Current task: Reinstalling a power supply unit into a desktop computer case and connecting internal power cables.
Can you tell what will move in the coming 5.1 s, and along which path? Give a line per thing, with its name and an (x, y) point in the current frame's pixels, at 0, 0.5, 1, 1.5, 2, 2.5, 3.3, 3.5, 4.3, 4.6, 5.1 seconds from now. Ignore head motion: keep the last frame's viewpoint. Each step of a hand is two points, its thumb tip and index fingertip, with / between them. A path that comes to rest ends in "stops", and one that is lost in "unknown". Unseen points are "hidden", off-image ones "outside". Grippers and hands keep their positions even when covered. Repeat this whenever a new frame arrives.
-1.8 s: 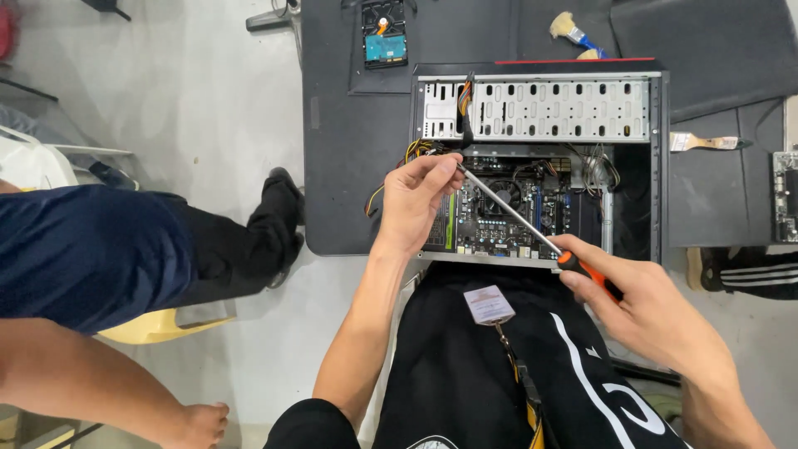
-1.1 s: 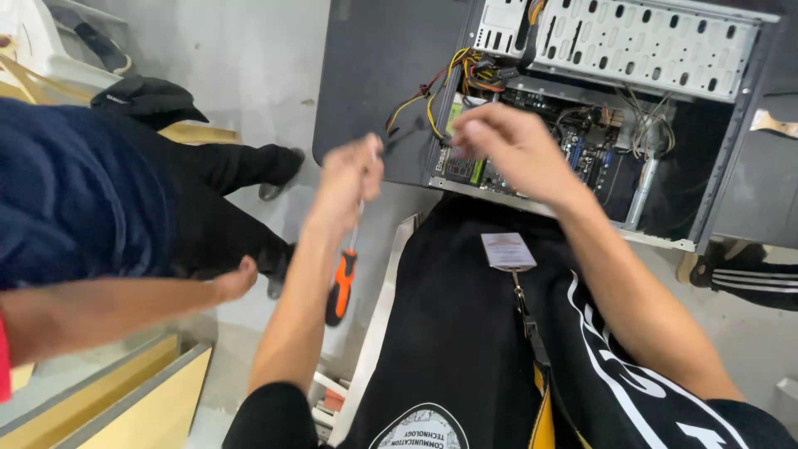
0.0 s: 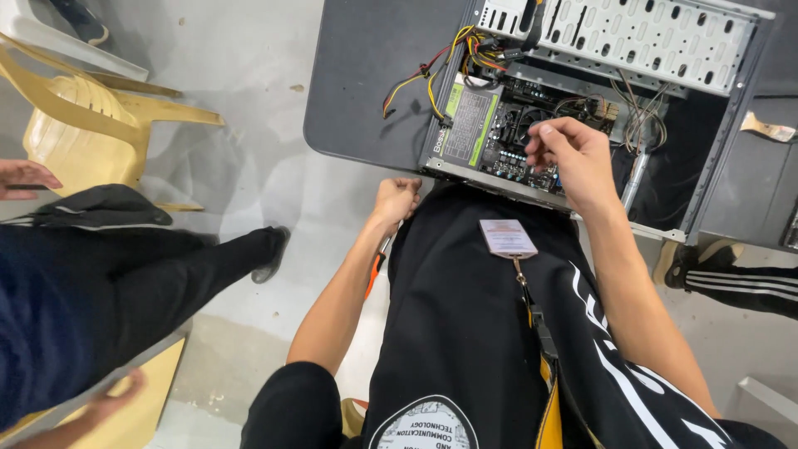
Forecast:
orange and black screwdriver: (380, 256) (387, 250) (388, 245) (393, 239) (391, 237) (387, 236) (392, 241) (389, 241) (395, 244) stops
right hand: (545, 129)/(532, 132) (531, 133)/(520, 137) (531, 133)/(521, 136) (526, 135)/(517, 138) (527, 134)/(517, 138) (527, 136)/(517, 139) (528, 137)/(518, 140) (528, 137)/(518, 141) (417, 220)/(418, 225) (404, 207)/(412, 205) (407, 210)/(410, 215)

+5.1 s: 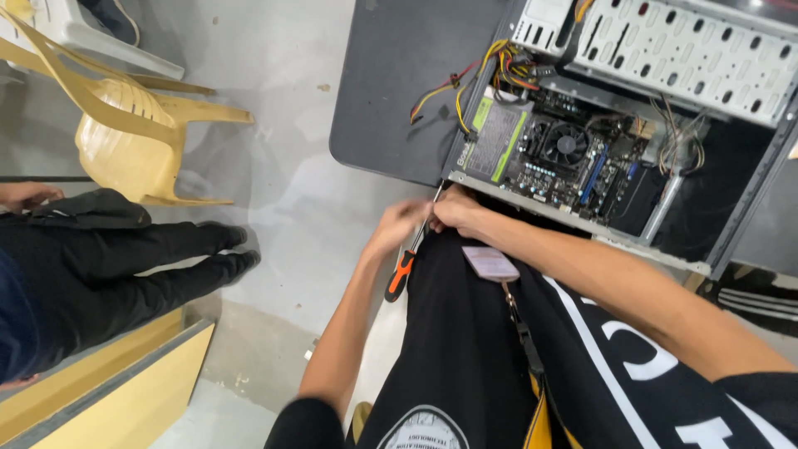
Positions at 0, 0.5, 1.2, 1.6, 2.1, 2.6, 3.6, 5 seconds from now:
left hand: (437, 202)/(430, 202) (413, 249)/(408, 250) (407, 252)/(413, 255) (410, 267)/(398, 253) (407, 262)/(403, 250) (408, 264)/(400, 251) (408, 265)/(413, 252) (414, 243)/(402, 260)
right hand: (426, 213)/(429, 217) (425, 201)/(431, 209) (423, 203)/(427, 205) (421, 197)/(430, 209) (431, 204)/(429, 200) (424, 197)/(429, 206) (431, 198)/(430, 199) (485, 183)/(468, 183)

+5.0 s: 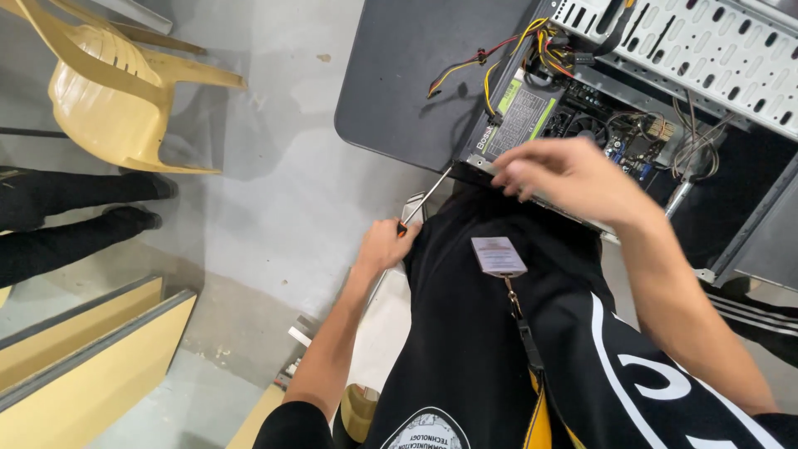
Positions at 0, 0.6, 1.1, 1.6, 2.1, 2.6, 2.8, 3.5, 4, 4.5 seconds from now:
orange and black screwdriver: (407, 221) (410, 225) (414, 223) (419, 222) (420, 226) (421, 221) (419, 226) (420, 221) (421, 221) (423, 215)
left hand: (418, 225)/(403, 241) (422, 233)/(403, 235) (426, 232)/(406, 232) (424, 235)/(419, 229) (428, 222)/(436, 230) (427, 216)/(434, 223) (423, 217)/(433, 231) (427, 207)/(434, 219) (428, 200)/(440, 208) (432, 198)/(433, 209)
right hand: (512, 169)/(492, 168) (516, 137)/(572, 90) (508, 124)/(561, 84) stops

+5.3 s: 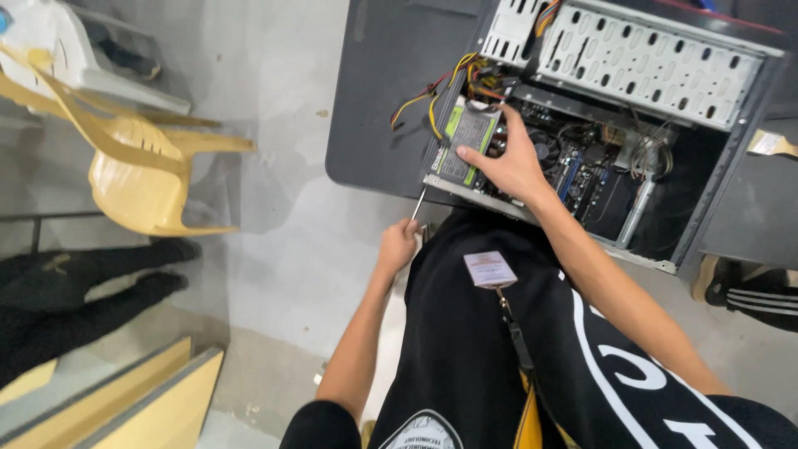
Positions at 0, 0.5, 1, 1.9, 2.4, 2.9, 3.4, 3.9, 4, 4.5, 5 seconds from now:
orange and black screwdriver: (405, 238) (479, 104) (776, 227) hidden hidden hidden hidden hidden hidden hidden hidden
thick black-sleeved motherboard power cable: (534, 56) (534, 56) (534, 56) (534, 56) (534, 56) (534, 56) (523, 118) (537, 119) (537, 116) (544, 118) (531, 122)
yellow and black CPU power cable: (433, 106) (433, 106) (498, 69) (476, 63) (462, 66) (478, 66) (451, 64) (483, 80) (488, 85) (495, 74) (500, 76)
red, yellow and black drive power cable: (419, 96) (419, 96) (474, 54) (439, 73) (434, 71) (416, 78) (427, 66) (408, 76) (408, 75) (424, 52) (412, 65)
left hand: (411, 224)/(415, 236) (471, 71)/(473, 98) (521, 88)/(505, 47) (469, 45)/(459, 53) (440, 63)/(438, 56) (479, 49)/(485, 53) (432, 57)/(441, 38) (472, 70)/(490, 81) (461, 93)/(489, 97) (478, 120)/(484, 90) (494, 92)/(495, 77)
right hand: (463, 147)/(507, 105) (461, 182)/(468, 144) (748, 235)/(768, 227) (759, 85)/(765, 66) (575, 195)/(584, 150) (595, 55)/(581, 28) (568, 124)/(570, 116) (576, 121)/(570, 117) (579, 117)/(573, 113) (589, 122)/(582, 116) (566, 126)/(563, 126)

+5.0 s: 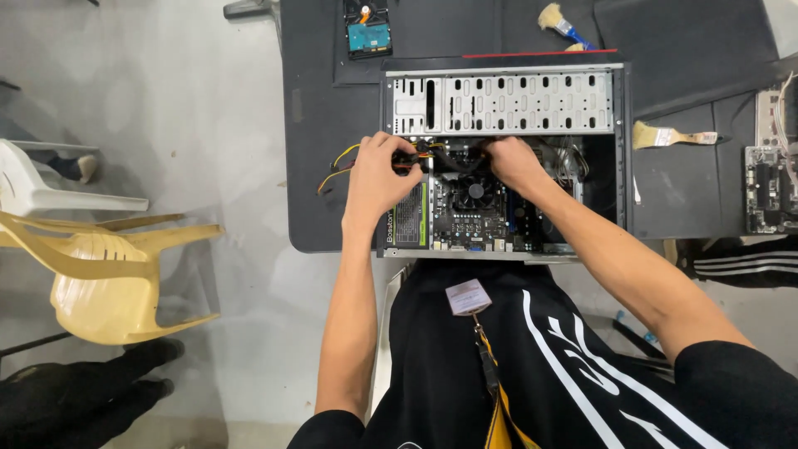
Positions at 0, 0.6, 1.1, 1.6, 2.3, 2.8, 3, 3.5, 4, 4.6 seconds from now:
thick black-sleeved motherboard power cable: (464, 163) (473, 163) (473, 162) (470, 163) (477, 165) (479, 167) (480, 156) (467, 155) (443, 155) (443, 155)
yellow and black CPU power cable: (415, 155) (420, 150) (423, 146) (426, 151) (430, 156) (432, 161) (425, 143) (415, 154) (442, 143) (461, 154)
red, yellow and black drive power cable: (340, 165) (345, 167) (348, 162) (350, 157) (351, 150) (351, 154) (349, 148) (344, 151) (330, 189) (364, 153)
left hand: (415, 170)/(411, 158) (429, 151)/(419, 144) (435, 151)/(423, 142) (440, 157)/(427, 147) (441, 160)/(432, 152) (445, 157)/(435, 151) (426, 139)/(421, 140) (421, 148)/(410, 141) (380, 146)/(370, 160) (356, 144)/(351, 142)
right hand: (494, 160)/(491, 160) (503, 162)/(511, 158) (500, 154)/(499, 159) (498, 172)/(497, 168) (503, 162)/(497, 138) (510, 151)/(503, 151) (506, 151)/(508, 145) (417, 161)/(409, 132) (467, 143)/(464, 133) (487, 161)/(484, 155)

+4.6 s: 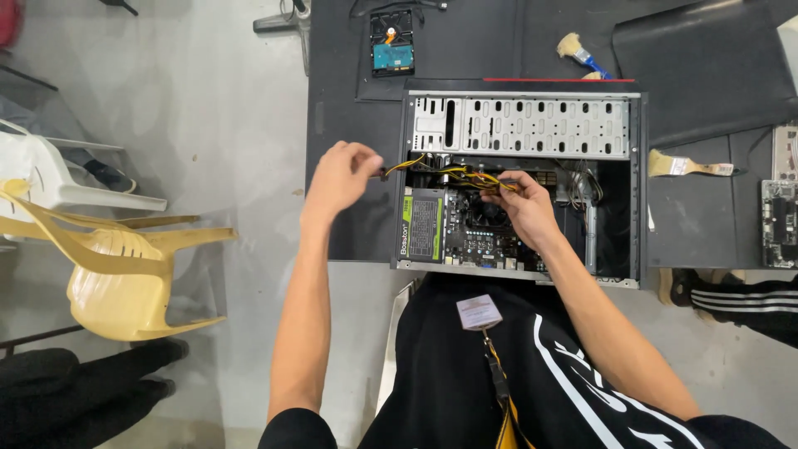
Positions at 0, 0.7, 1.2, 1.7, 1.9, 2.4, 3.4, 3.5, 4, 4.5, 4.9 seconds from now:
yellow and black CPU power cable: (476, 177) (467, 188) (468, 192) (466, 192) (455, 179) (418, 166) (436, 157) (434, 158) (457, 170) (524, 148) (524, 164)
red, yellow and black drive power cable: (384, 171) (390, 162) (394, 166) (395, 168) (395, 171) (376, 190) (347, 206) (345, 205) (332, 207) (373, 175) (373, 175)
left hand: (377, 163)/(372, 160) (384, 160)/(387, 157) (388, 163)/(387, 167) (389, 166)/(389, 168) (392, 170)/(391, 172) (374, 162)/(389, 195) (409, 163)/(404, 155) (412, 163)/(410, 157) (414, 170)/(409, 188) (429, 159)/(429, 153) (502, 188)/(494, 193)
right hand: (501, 185)/(499, 179) (471, 203)/(462, 177) (480, 213)/(471, 200) (466, 221)/(467, 204) (456, 194)/(467, 193) (441, 174)/(436, 172) (464, 167)/(459, 161) (465, 168)/(459, 161) (474, 182)/(471, 174) (519, 152)/(514, 151) (521, 170)/(518, 169)

